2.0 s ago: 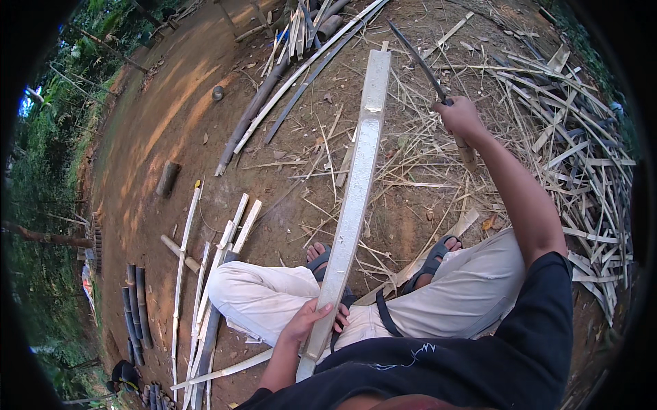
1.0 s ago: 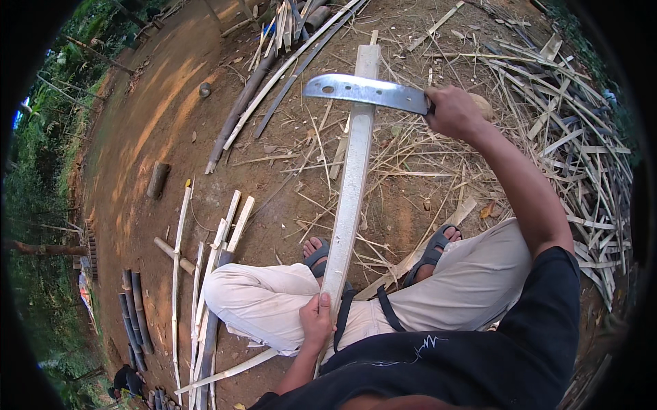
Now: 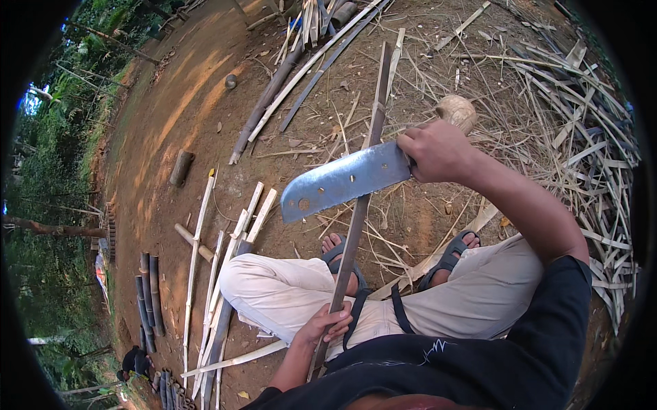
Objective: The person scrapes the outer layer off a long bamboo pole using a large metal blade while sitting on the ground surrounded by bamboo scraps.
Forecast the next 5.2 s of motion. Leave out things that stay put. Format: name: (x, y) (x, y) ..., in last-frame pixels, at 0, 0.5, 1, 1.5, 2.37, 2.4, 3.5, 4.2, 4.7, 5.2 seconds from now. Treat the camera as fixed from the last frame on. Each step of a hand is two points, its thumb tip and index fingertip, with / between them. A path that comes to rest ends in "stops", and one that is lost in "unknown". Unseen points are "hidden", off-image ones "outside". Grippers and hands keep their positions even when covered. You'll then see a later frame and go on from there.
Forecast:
large metal blade with wooden handle: (380, 166) (396, 158) (419, 78) (404, 118) (388, 156) (386, 181) (419, 80) (432, 83) (422, 98) (419, 107)
left hand: (344, 308)/(339, 320) (346, 313)/(339, 321) (346, 319)/(338, 325) (346, 317)/(339, 324) (356, 260)/(349, 268) (356, 262)/(349, 270) (351, 293)/(351, 298) (362, 286)/(356, 288) (359, 295)/(353, 295) (357, 298)/(352, 296)
right hand: (416, 155)/(414, 142) (436, 144)/(435, 138) (448, 106)/(452, 106) (443, 119)/(446, 115) (426, 167)/(431, 157) (424, 176)/(428, 166) (451, 97)/(458, 96) (435, 88)/(450, 112) (425, 100)/(448, 122) (430, 105)/(453, 125)

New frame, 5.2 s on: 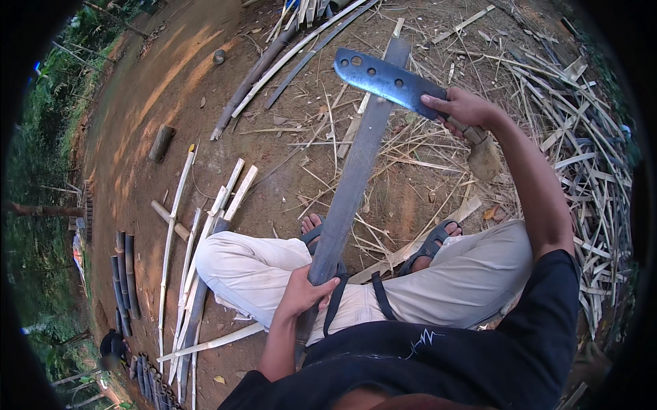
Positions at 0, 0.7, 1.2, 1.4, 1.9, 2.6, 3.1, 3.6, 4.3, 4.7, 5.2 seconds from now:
large metal blade with wooden handle: (416, 92) (413, 95) (419, 93) (427, 72) (423, 71) (352, 202) (381, 158) (366, 189) (377, 141) (386, 119) (401, 102)
long split bamboo slat: (345, 203) (339, 204) (339, 203) (340, 210) (333, 208) (349, 166) (365, 181) (366, 163) (351, 186) (337, 190) (342, 175)
left hand: (338, 281)/(333, 278) (331, 285)/(320, 281) (335, 281)/(325, 279) (334, 281)/(325, 280) (333, 261)/(326, 261) (348, 233)/(348, 219) (360, 243)/(360, 237) (355, 247)/(350, 240) (343, 261)/(342, 246) (330, 264)/(323, 255) (330, 267)/(323, 257)
right hand: (428, 92)/(448, 114) (421, 95)/(440, 116) (427, 97)/(446, 120) (427, 85)/(443, 110) (431, 101)/(444, 110) (394, 212)/(400, 198) (418, 194)/(425, 187) (409, 191)/(416, 183) (412, 171)/(420, 165) (423, 152)/(430, 143) (448, 113)/(449, 104)

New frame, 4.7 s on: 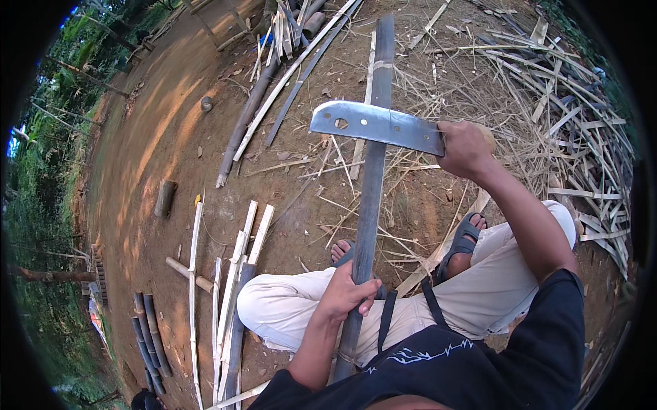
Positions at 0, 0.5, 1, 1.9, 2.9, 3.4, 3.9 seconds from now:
large metal blade with wooden handle: (406, 130) (413, 111) (400, 79) (399, 47) (449, 81) (452, 181) (457, 186)
long split bamboo slat: (370, 210) (371, 195) (373, 183) (369, 188) (360, 211) (362, 235) (362, 261)
left hand: (381, 283)/(371, 276) (381, 286)/(371, 278) (382, 276)/(369, 277) (380, 295)/(363, 290) (379, 276)/(368, 266) (365, 257)/(369, 269) (328, 294)/(336, 293)
right hand: (438, 155)/(441, 145) (450, 113)/(447, 104) (436, 96)/(435, 89) (426, 74)/(431, 76) (459, 95)/(470, 97) (467, 173)/(467, 163) (427, 130)/(411, 107)

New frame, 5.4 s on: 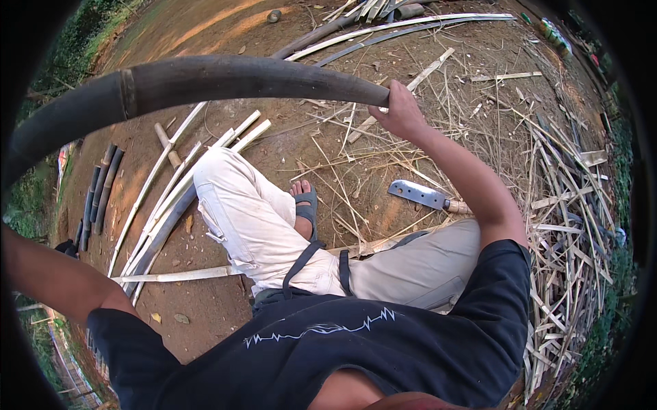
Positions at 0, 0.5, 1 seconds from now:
long split bamboo slat: (174, 82) (230, 43) outside
right hand: (372, 107)/(387, 92) (335, 33)/(337, 3) outside

